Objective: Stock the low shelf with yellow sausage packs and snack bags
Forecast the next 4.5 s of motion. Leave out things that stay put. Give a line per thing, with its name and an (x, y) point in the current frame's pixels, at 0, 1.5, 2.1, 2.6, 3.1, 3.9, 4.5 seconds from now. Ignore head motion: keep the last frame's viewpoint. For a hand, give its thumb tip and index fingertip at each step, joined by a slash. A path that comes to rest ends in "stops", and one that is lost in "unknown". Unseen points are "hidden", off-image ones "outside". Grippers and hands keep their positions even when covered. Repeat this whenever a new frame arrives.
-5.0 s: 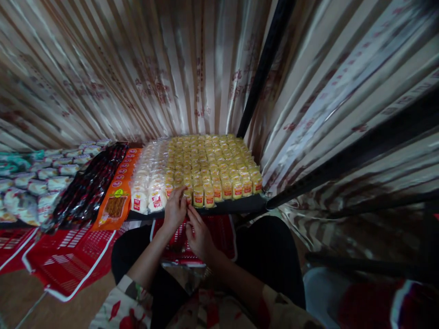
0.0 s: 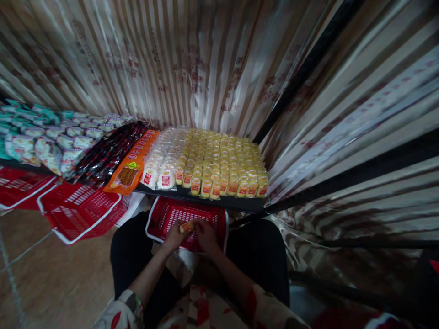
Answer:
small yellow sausage pack with red label: (186, 228) (183, 182) (186, 185) (186, 184) stops
left hand: (188, 230)/(185, 224) (183, 188)/(181, 187) (185, 184)/(184, 177) (187, 188)/(183, 184) (191, 187)/(187, 187) (192, 189)/(187, 188) (194, 189)/(190, 188)
right hand: (197, 226)/(193, 222) (198, 205)/(195, 196) (206, 202)/(205, 191) (204, 198)/(205, 188) (202, 194)/(208, 185) (208, 195)/(209, 186) (206, 193)/(206, 190)

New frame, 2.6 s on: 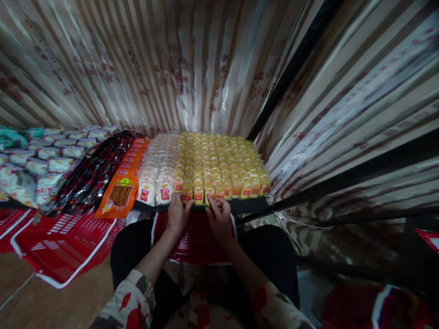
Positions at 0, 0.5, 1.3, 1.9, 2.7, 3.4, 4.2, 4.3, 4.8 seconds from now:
left hand: (190, 199)/(185, 196) (193, 197)/(189, 198) (194, 200)/(189, 199) (197, 199)/(192, 199) (198, 198)/(193, 197) (194, 204)/(195, 201) (206, 217)/(218, 210) (207, 217)/(219, 209) (211, 215)/(221, 204)
right hand: (209, 208)/(209, 197) (207, 203)/(211, 193) (213, 204)/(212, 194) (211, 202)/(210, 198) (210, 200)/(209, 196) (211, 200)/(209, 196) (222, 196)/(216, 195) (224, 196)/(218, 191) (203, 164)/(207, 154)

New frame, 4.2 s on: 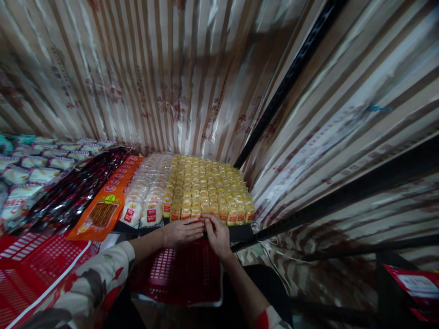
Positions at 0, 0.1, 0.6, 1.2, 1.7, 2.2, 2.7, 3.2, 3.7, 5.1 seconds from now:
left hand: (190, 243)/(203, 236) (191, 243)/(204, 234) (196, 241)/(207, 228) (196, 238)/(207, 227) stops
right hand: (207, 220)/(202, 218) (210, 220)/(205, 215) (192, 186)/(197, 177) (186, 180)/(193, 173) (187, 175)/(195, 169) (186, 169)/(194, 164) (179, 181)/(187, 174) (193, 178)/(202, 171) (198, 172)/(207, 168) (216, 174)/(225, 170)

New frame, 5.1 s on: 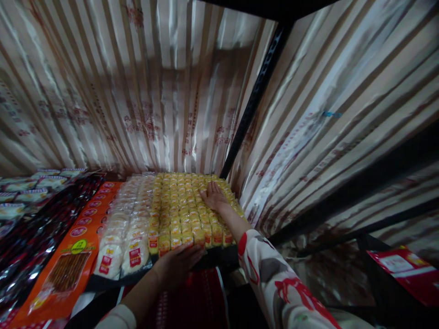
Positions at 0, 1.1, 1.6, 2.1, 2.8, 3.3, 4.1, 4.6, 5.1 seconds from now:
left hand: (194, 273)/(203, 256) (192, 273)/(202, 254) (191, 272)/(199, 256) (190, 272)/(198, 256) (190, 273)/(198, 259) (188, 272)/(196, 260) (167, 292)/(176, 281) (152, 290)/(164, 269) (152, 293)/(164, 273)
right hand: (203, 190)/(211, 183) (185, 191)/(190, 182) (150, 193)/(156, 183) (150, 193)/(155, 182) (197, 266)/(196, 253) (198, 261)/(199, 247) (194, 262)/(198, 248) (169, 273)/(171, 256) (167, 273)/(167, 253)

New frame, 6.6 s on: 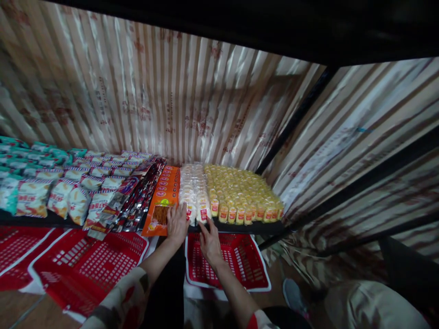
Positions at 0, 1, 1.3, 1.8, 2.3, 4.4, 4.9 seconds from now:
left hand: (186, 220)/(185, 205) (186, 215)/(183, 199) (185, 215)/(181, 199) (185, 212)/(181, 199) (187, 210)/(180, 198) (182, 167)/(186, 169) unknown
right hand: (204, 235)/(199, 223) (202, 229)/(201, 217) (194, 217)/(201, 206) (192, 212)/(200, 203) stops

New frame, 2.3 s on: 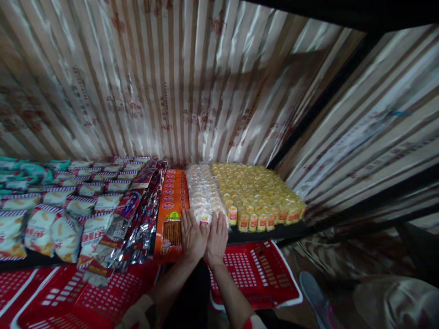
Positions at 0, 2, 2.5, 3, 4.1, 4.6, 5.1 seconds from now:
left hand: (202, 223)/(191, 209) (187, 170)/(191, 172) unknown
right hand: (207, 226)/(216, 213) (207, 225)/(217, 212) (207, 225)/(216, 213) (207, 225)/(215, 213) (217, 307)/(221, 285) outside unknown

